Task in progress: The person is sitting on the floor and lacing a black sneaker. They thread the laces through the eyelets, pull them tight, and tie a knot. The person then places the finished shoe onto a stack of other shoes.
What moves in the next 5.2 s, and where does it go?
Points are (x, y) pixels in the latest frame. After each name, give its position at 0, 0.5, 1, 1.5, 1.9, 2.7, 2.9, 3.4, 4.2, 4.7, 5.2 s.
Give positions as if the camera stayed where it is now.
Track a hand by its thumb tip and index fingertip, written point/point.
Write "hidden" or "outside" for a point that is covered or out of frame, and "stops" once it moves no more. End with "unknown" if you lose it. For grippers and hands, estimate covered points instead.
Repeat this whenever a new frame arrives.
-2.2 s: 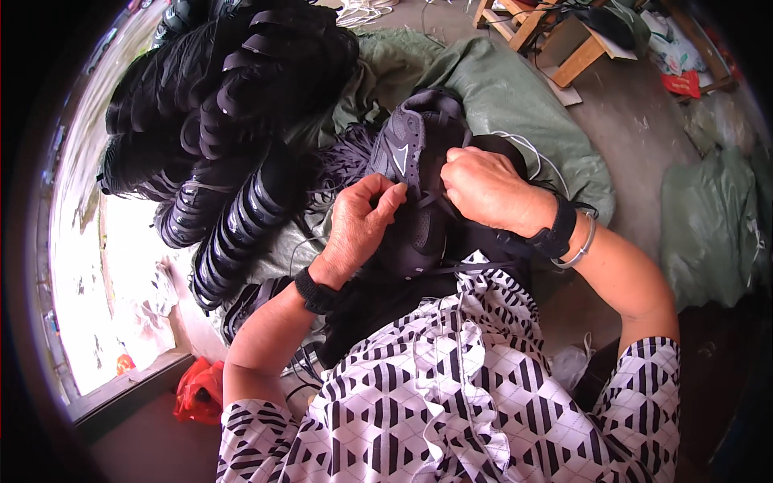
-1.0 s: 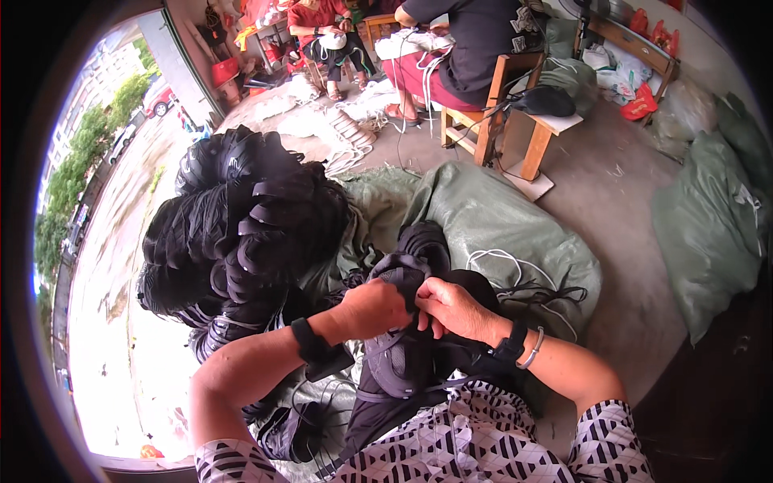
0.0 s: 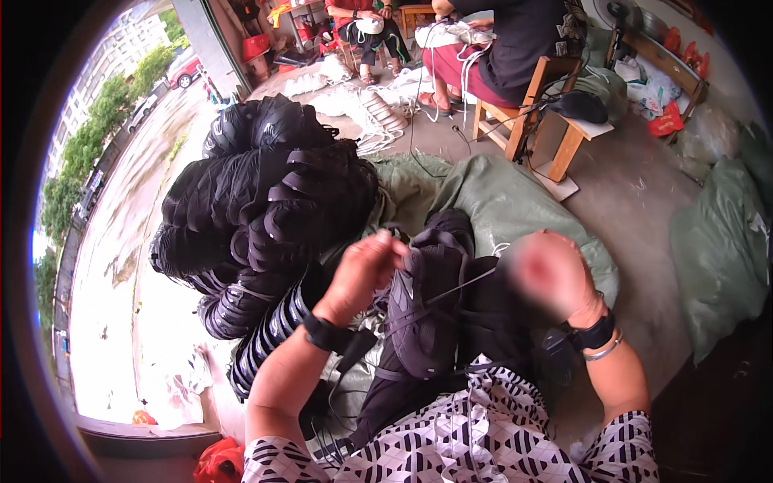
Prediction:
black shoelace: (429, 304) (435, 307) (445, 311) (450, 317) (438, 302) (438, 307) (440, 306) (438, 303) (429, 302) (429, 304) (440, 304)
left hand: (382, 235)/(399, 252) (258, 266)/(269, 267) (414, 320)/(423, 312) (423, 312)/(432, 304) (401, 305)/(403, 299) (409, 313)/(395, 306) (400, 308)/(391, 308) (364, 249)/(364, 250) (263, 231)/(267, 229) (310, 282)/(313, 287) (405, 296)/(410, 286)
right hand: (545, 235)/(534, 255) (654, 260)/(648, 266) (468, 332)/(469, 333) (464, 361)/(466, 358) (477, 290)/(474, 296) (516, 293)/(510, 300) (466, 352)/(468, 348) (478, 283)/(478, 280) (475, 267)/(468, 278) (512, 280)/(509, 300) (479, 282)/(477, 271)

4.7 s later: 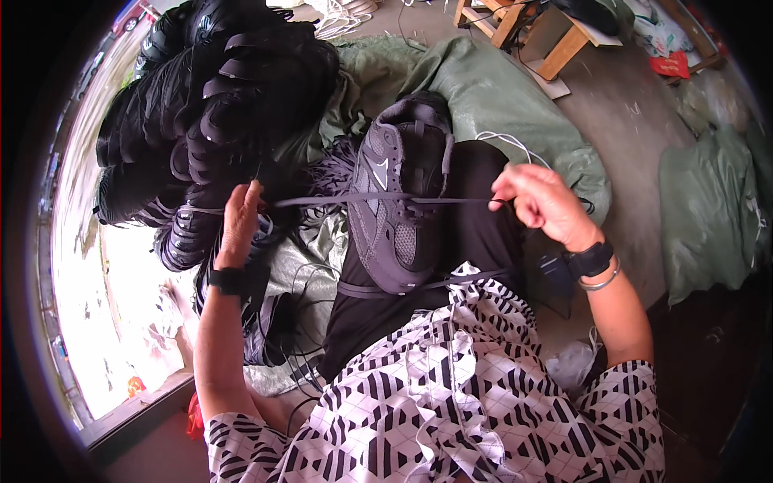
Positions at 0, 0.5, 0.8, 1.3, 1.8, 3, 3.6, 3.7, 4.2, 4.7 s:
black shoelace: (399, 198) (414, 198) (419, 205) (416, 204) (415, 202) (416, 201) (440, 186) (439, 189) (406, 187) (387, 187)
left hand: (255, 185)/(259, 191) (367, 189)/(374, 175) (374, 203)/(376, 207) (376, 204)/(374, 213) (381, 195)/(383, 208) (398, 207)/(380, 193) (438, 186)/(432, 177) (436, 195)/(427, 185) (396, 150)/(393, 151) (147, 144)/(162, 146)
right hand: (506, 173)/(500, 197) (464, 171)/(463, 158) (452, 206)/(457, 212) (450, 197)/(461, 204) (447, 200)/(448, 199) (450, 198)/(447, 198) (453, 201)/(457, 193) (454, 201)/(457, 192) (430, 214)/(418, 188) (604, 134)/(594, 134)

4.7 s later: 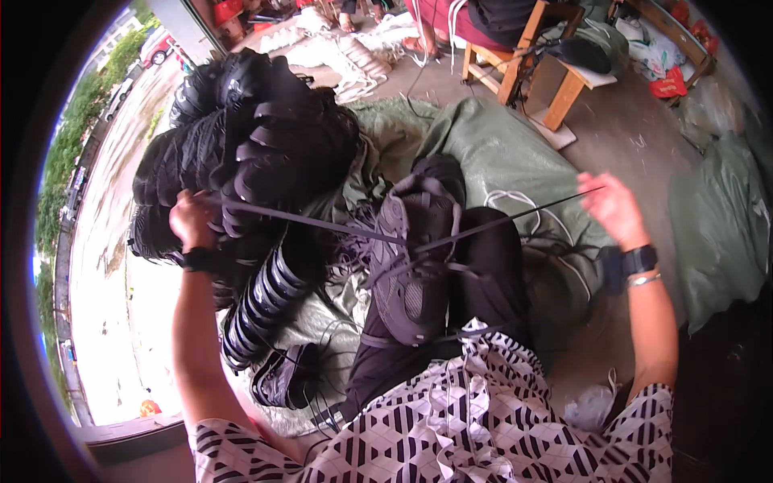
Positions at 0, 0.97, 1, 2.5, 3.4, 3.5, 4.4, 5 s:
black shoelace: (411, 249) (453, 253) (454, 254) (438, 246) (422, 244) (427, 251) (446, 236) (438, 247)
left hand: (194, 185)/(208, 189) (424, 260)/(428, 255) (420, 260)/(425, 255) (390, 261)/(379, 256) (262, 183)/(273, 171) (286, 197)/(295, 190) (409, 268)/(417, 260) (403, 261)/(403, 253)
right hand: (608, 185)/(599, 187) (478, 241)/(478, 248) (479, 239)/(479, 247) (564, 198)/(559, 200) (489, 248)/(482, 253) (491, 233)/(485, 235) (467, 231)/(470, 231) (499, 232)/(509, 240)

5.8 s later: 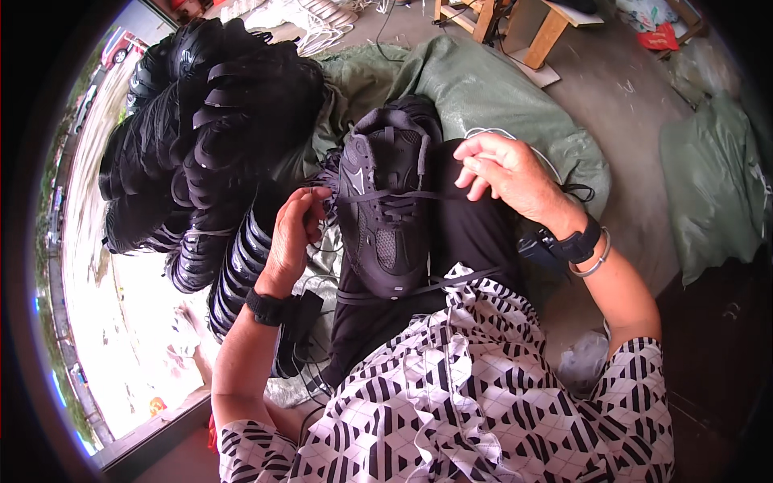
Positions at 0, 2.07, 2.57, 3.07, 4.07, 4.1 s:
black shoelace: (394, 197) (410, 207) (413, 197) (396, 177) (418, 182) (419, 182)
left hand: (304, 188)/(325, 192) (378, 206)/(374, 188) (386, 184)/(378, 181) (387, 154)/(383, 159) (362, 184)/(362, 181) (365, 184)/(364, 180)
right hand: (468, 161)/(461, 164) (437, 194)/(437, 186) (434, 188)/(436, 185) (416, 181)/(421, 175) (440, 142)/(438, 150) (439, 143)/(437, 150)

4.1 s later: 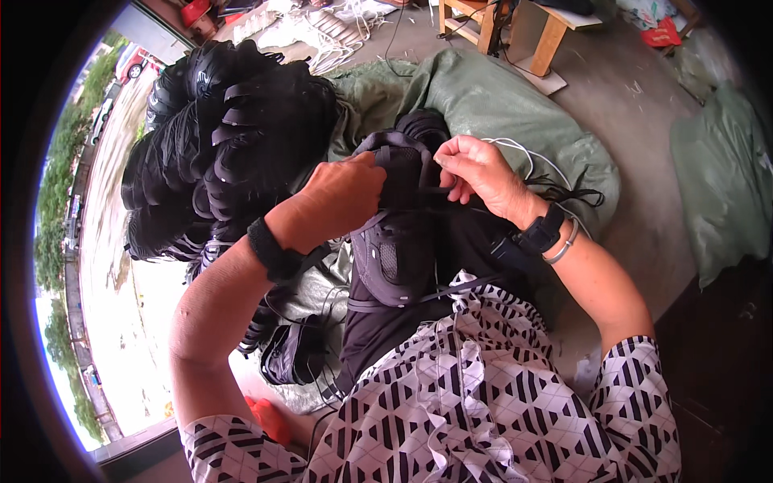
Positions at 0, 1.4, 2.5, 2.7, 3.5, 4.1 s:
black shoelace: (423, 193) (423, 172) (401, 201) (400, 204) stops
left hand: (373, 197)/(372, 193) (409, 203)/(411, 191) (377, 189)/(372, 188) (376, 189)/(372, 189) (377, 192)/(374, 194) (374, 196)/(373, 195)
right hand: (440, 155)/(439, 162) (428, 160)/(431, 159) (419, 188)/(417, 187) (413, 186)/(412, 186) (419, 188)/(419, 184) (407, 191)/(406, 186)

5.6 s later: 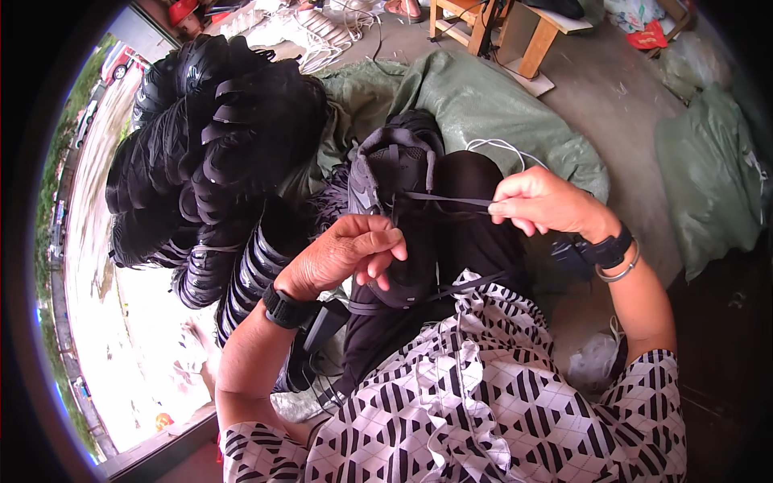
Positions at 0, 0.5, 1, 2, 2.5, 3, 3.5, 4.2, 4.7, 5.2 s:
black shoelace: (417, 199) (396, 196) (399, 198) (419, 193) (412, 191) (412, 194) (406, 208) (405, 208) (400, 195) (402, 206)
left hand: (386, 224)/(393, 251) (161, 213)/(167, 200) (306, 208)/(315, 196) (385, 201)/(391, 195) (374, 198)/(372, 194) (371, 212)/(362, 183) (358, 214)/(346, 207) (309, 179)/(313, 172) (233, 182)/(238, 169) (312, 200)/(321, 191)
right hand: (494, 202)/(498, 215) (572, 119)/(585, 152) (546, 155)/(534, 158) (515, 172)/(516, 176) (511, 184)/(512, 190) (526, 170)/(528, 178) (434, 211)/(432, 197) (459, 222)/(461, 213) (463, 172)/(454, 171) (424, 207)/(429, 199)

